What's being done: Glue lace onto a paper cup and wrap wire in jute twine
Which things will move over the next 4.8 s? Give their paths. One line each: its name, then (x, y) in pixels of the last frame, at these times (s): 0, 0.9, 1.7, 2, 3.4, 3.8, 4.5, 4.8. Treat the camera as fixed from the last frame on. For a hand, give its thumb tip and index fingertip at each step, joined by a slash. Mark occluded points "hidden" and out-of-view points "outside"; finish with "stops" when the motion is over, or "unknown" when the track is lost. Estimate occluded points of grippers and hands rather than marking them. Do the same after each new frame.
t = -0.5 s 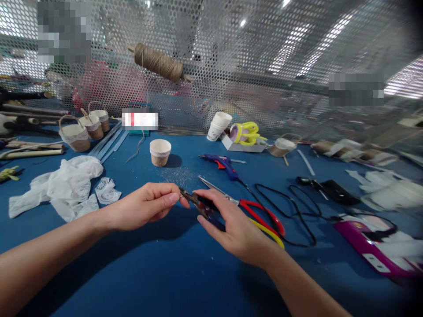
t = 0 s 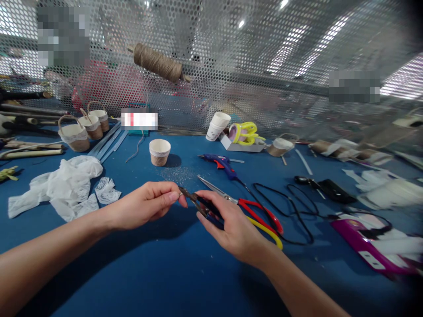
left hand: (232, 192)/(232, 208) (227, 186)/(229, 197) (233, 184)/(225, 192) (233, 186)/(228, 196) (233, 186)/(226, 197) (232, 186)/(230, 194) (231, 188)/(228, 199) (229, 186)/(228, 196)
right hand: (250, 215)/(243, 196) (245, 210)/(241, 196) (244, 211)/(240, 195) (245, 213)/(242, 192) (242, 216)/(241, 196) (245, 214)/(242, 196) (243, 214)/(240, 199) (241, 216)/(240, 195)

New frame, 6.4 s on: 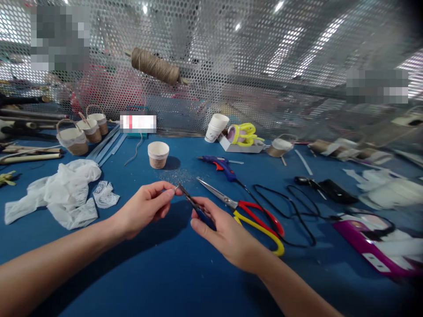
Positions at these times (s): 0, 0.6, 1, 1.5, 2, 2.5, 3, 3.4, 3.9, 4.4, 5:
thin twisted silver wire: (176, 188) (177, 190) (177, 192) (177, 191) (176, 191) (177, 194) (176, 192) (176, 192) (177, 192) (155, 225) (159, 218)
left hand: (229, 188)/(231, 196) (230, 189)/(230, 198) (230, 190)/(228, 201) (231, 191)/(230, 201) (231, 192)/(226, 199) (231, 193)/(227, 202) (230, 191)/(227, 203) (230, 191)/(227, 202) (229, 191)/(228, 203) (226, 195)/(227, 207) (226, 196)/(219, 208)
right hand: (240, 216)/(235, 202) (239, 218)/(239, 197) (240, 219)/(240, 196) (240, 218)/(240, 199) (239, 217)/(241, 196) (240, 221)/(239, 201) (240, 223)/(238, 204) (238, 221)/(238, 203) (237, 221)/(237, 204) (240, 224)/(237, 200) (242, 228)/(237, 199)

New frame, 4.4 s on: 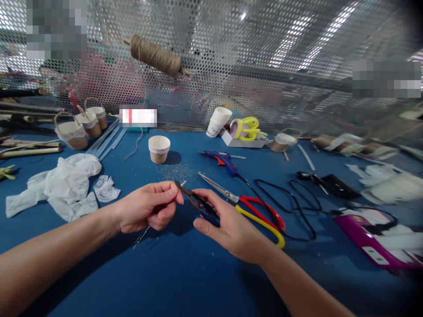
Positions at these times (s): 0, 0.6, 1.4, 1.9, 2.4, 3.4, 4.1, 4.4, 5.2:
blue-handled pliers: (198, 203) (198, 203) (199, 199) (189, 136) (171, 139) (166, 135) stops
thin twisted silver wire: (156, 218) (160, 212) (156, 206) (154, 199) (156, 200) (158, 215) (148, 212) (153, 204) (170, 190)
left hand: (228, 189)/(229, 201) (228, 190)/(221, 202) (225, 185)/(225, 195) (222, 181)/(220, 183) (229, 184)/(223, 189) (234, 218)/(227, 218) (235, 214)/(225, 214) (235, 210)/(225, 212) (235, 200)/(231, 204)
right hand: (242, 218)/(239, 194) (244, 222)/(239, 193) (244, 216)/(243, 190) (237, 141)/(240, 131) (222, 138)/(223, 134) (240, 205)/(243, 213) (240, 206)/(236, 209) (239, 203)/(236, 208) (242, 190)/(242, 197)

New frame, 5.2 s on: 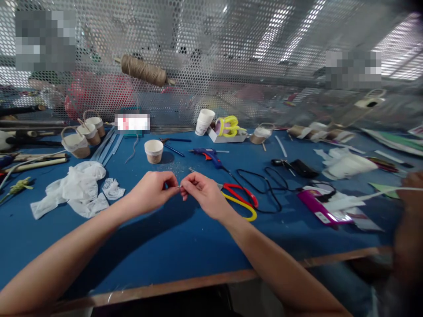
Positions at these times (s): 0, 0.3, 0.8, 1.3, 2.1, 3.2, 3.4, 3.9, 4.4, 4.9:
thin twisted silver wire: (178, 188) (165, 219) (161, 221) (167, 217) (163, 230) (169, 208) (164, 227) (170, 218) (163, 217) (179, 215)
left hand: (229, 190)/(226, 193) (232, 201)/(225, 203) (232, 198)/(223, 202) (235, 197)/(225, 199) (236, 198)/(227, 208) (231, 193)/(222, 198) (232, 200)/(222, 204) (236, 205)/(226, 202) (233, 198)/(227, 202) (242, 201)/(229, 202)
right hand: (233, 182)/(234, 187) (233, 192)/(236, 194) (234, 188)/(236, 192) (238, 185)/(242, 192) (238, 192)/(239, 192) (234, 183)/(234, 181) (234, 193)/(232, 190) (233, 191)/(240, 196) (238, 191)/(242, 191) (242, 187)/(249, 190)

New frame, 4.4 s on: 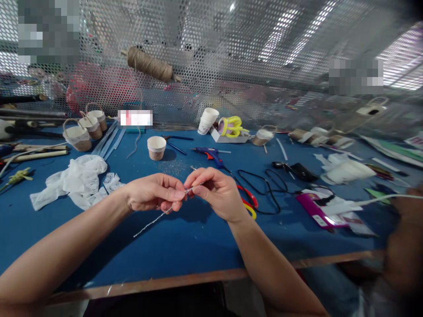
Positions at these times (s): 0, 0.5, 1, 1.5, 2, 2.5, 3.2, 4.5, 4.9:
thin twisted silver wire: (167, 211) (183, 210) (188, 184) (185, 213) (179, 210) (180, 205) (183, 186) (191, 196) (194, 204)
left hand: (238, 196)/(230, 199) (247, 199)/(233, 199) (236, 187)/(229, 192) (248, 200)/(234, 201) (243, 193)/(234, 197) (241, 198)/(230, 198) (231, 189)/(225, 193) (242, 199)/(237, 203) (246, 209)/(237, 207)
right hand: (243, 189)/(247, 188) (247, 185)/(254, 188) (241, 173)/(245, 176) (250, 181)/(254, 183) (244, 185)/(247, 182) (240, 184)/(250, 185) (234, 175)/(240, 176) (255, 189)/(260, 186) (253, 193)/(260, 192)

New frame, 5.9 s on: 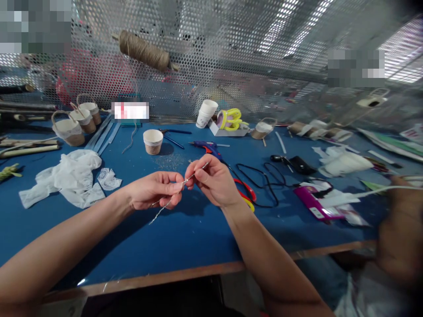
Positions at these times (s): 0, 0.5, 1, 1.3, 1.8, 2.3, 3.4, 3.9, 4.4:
thin twisted silver wire: (180, 185) (185, 195) (182, 184) (177, 183) (180, 192) (190, 202) (184, 191) (187, 194) (182, 175)
left hand: (236, 185)/(231, 189) (241, 199)/(231, 197) (234, 185)/(227, 189) (230, 184)/(225, 189) (230, 187)/(232, 204) (244, 204)/(233, 208) (241, 186)/(227, 182) (242, 193)/(228, 190) (226, 176)/(221, 183)
right hand: (247, 172)/(250, 172) (243, 178)/(251, 180) (239, 174)/(240, 173) (245, 168)/(243, 162) (250, 179)/(255, 181) (247, 180)/(254, 184) (231, 175)/(237, 174) (234, 175)/(239, 179) (232, 168)/(235, 172)

